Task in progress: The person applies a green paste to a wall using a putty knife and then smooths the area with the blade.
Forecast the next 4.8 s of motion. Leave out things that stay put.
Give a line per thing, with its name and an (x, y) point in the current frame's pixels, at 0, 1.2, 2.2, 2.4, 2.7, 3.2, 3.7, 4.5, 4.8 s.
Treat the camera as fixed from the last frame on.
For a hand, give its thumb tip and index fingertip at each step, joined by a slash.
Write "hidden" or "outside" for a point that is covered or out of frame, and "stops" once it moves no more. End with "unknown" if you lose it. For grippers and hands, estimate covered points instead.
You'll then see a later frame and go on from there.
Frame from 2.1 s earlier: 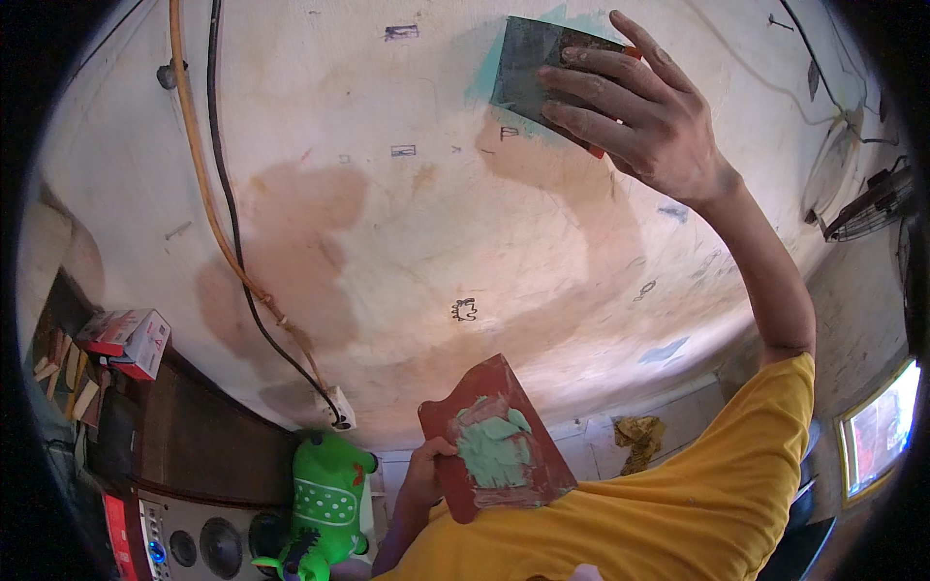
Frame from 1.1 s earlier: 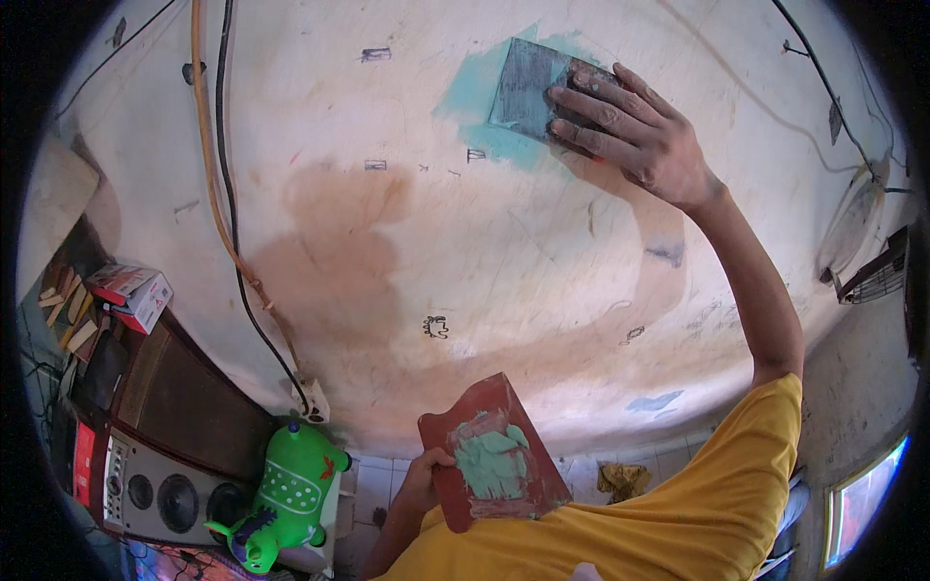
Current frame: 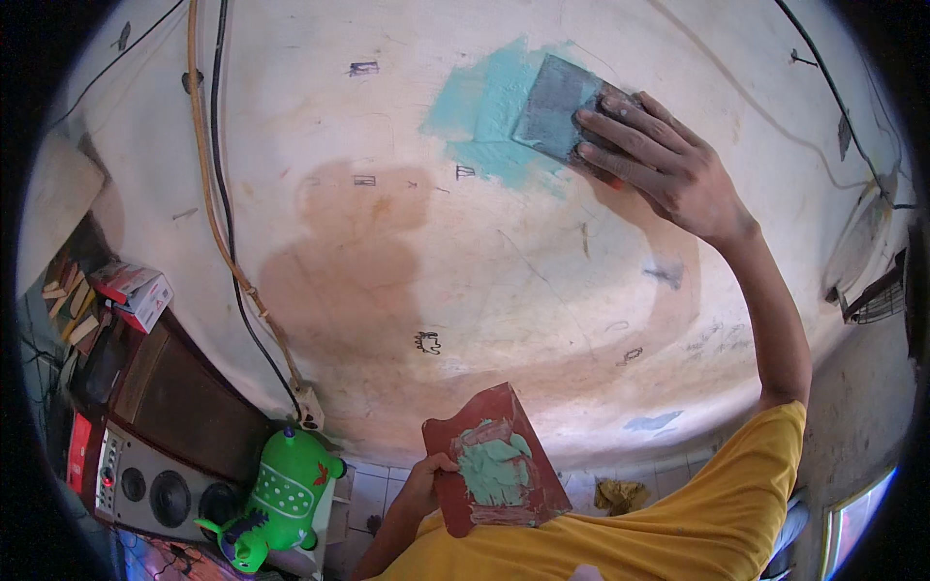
metal putty knife with orange handle: (577, 119) (603, 83) (552, 172) (527, 182) (510, 189) (463, 179) (416, 163) (399, 442) (397, 433)
red scraper board with green paste: (493, 465) (441, 465) (368, 457) (358, 453) (356, 455) (353, 452) (355, 450) (353, 436) (364, 422)
left hand: (451, 466)/(470, 458) (400, 452)/(422, 452) (336, 427)/(361, 438) (323, 424)/(349, 437) (324, 424)/(353, 433) (322, 421)/(350, 429) (325, 418)/(346, 428) (316, 400)/(345, 403) (324, 397)/(357, 397)
right hand: (622, 176)/(590, 144) (657, 140)/(632, 100) (557, 231)/(550, 184) (532, 228)/(527, 188) (503, 224)/(507, 185) (451, 208)/(460, 168) (399, 200)/(408, 160) (425, 468)/(423, 466) (433, 459)/(424, 456)

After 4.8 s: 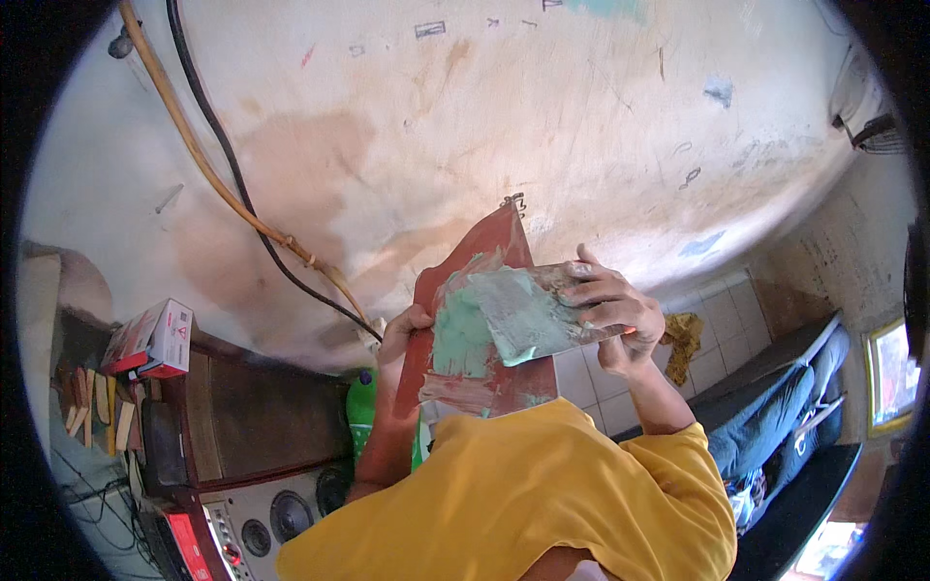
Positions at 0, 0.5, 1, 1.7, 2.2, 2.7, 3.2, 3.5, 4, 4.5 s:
metal putty knife with orange handle: (548, 309) (608, 278) (626, 236) (625, 215) (549, 232) (615, 243) (559, 277) (599, 247) (567, 285) outside
red scraper board with green paste: (477, 322) (500, 308) (488, 313) (497, 332) (514, 354) (490, 338) (467, 330) (476, 352) (429, 358) (441, 349)
left hand: (421, 318)/(458, 299) (444, 318)/(470, 290) (434, 330)/(469, 297) (441, 342)/(481, 305) (463, 345)/(516, 326) (445, 338)/(483, 315) (441, 331)/(467, 295) (429, 347)/(473, 315) (381, 364)/(409, 342) (399, 346)/(412, 339)
right hand: (602, 319)/(586, 321) (652, 277)/(639, 286) (658, 244)/(654, 249) (653, 239)/(647, 232) (603, 256)/(580, 244) (640, 269)/(628, 262) (601, 302)/(590, 286) (631, 227)/(613, 236) (594, 251)/(573, 254) outside

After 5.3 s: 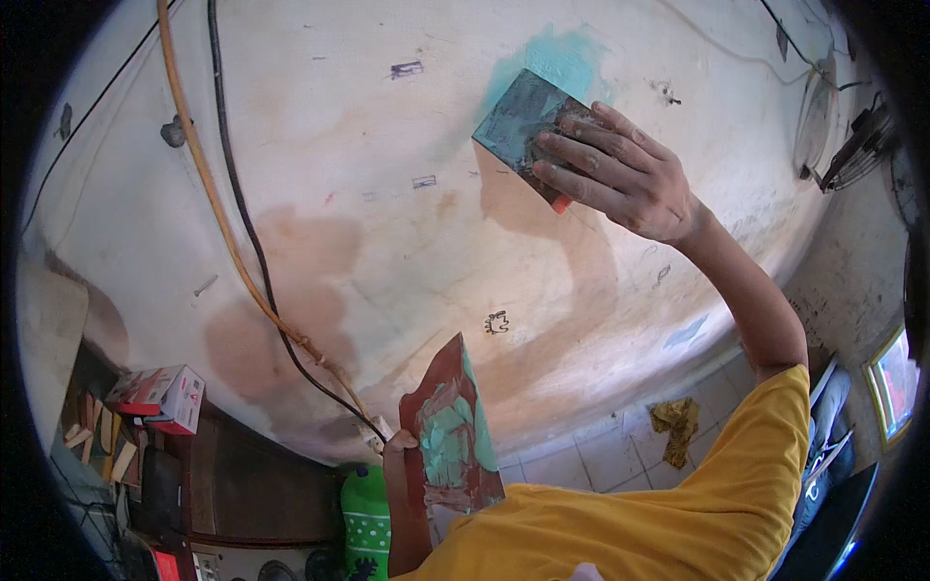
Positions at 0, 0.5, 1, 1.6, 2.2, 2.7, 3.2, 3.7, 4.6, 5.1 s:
metal putty knife with orange handle: (541, 137) (560, 160) (614, 168) (688, 141) (644, 155) (618, 144) (631, 153) (618, 156) (584, 154) (621, 170)
red scraper board with green paste: (449, 434) (453, 434) (458, 434) (483, 436) (452, 446) (451, 443) (445, 443) stops
left hand: (410, 436)/(420, 432) (417, 439)/(427, 435) (424, 442)/(433, 437) (433, 439)/(438, 437) (410, 438)/(428, 439) (407, 439)/(426, 430) (403, 437)/(422, 430) (398, 435)/(424, 423) (401, 432)/(425, 424) (396, 430)/(417, 426)
right hand: (576, 190)/(542, 165) (587, 217)/(562, 190) (640, 220)/(617, 196) (721, 152)/(711, 143) (672, 166)/(666, 159) (649, 155)/(643, 148) (665, 163)/(656, 158) (659, 159)/(647, 153) (628, 152)/(620, 140) (661, 177)/(652, 174)

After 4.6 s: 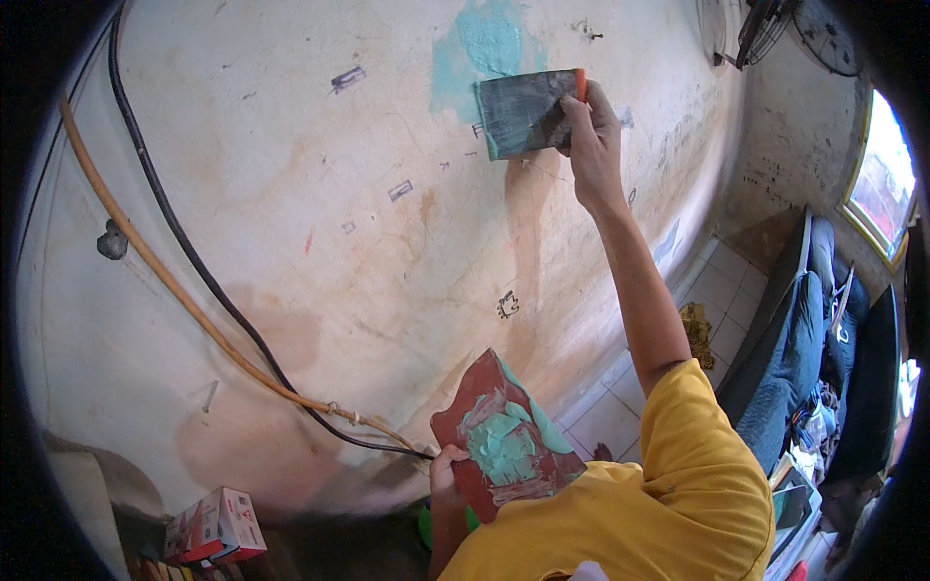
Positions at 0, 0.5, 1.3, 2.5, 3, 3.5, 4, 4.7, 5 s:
metal putty knife with orange handle: (529, 113) (566, 116) (566, 257) (580, 288) (563, 301) (585, 331) (602, 339) (560, 324) (565, 334)
red scraper board with green paste: (503, 440) (499, 439) (499, 439) (551, 438) (538, 449) (532, 453) (519, 461) (525, 471) (520, 463)
left hand: (459, 453)/(477, 435) (454, 454)/(471, 440) (461, 445)/(476, 429) (489, 413)/(505, 421) (494, 437)/(498, 438) (481, 436)/(502, 419) (470, 458)/(488, 437) (465, 464)/(487, 444) (473, 452)/(496, 434)
right hand: (570, 96)/(557, 88) (605, 109)/(595, 109) (608, 255)/(598, 228) (573, 254)/(551, 248) (551, 268)/(535, 263) (621, 316)/(643, 303) (627, 314)/(639, 311) (540, 293)/(526, 290) (542, 304)/(524, 304)

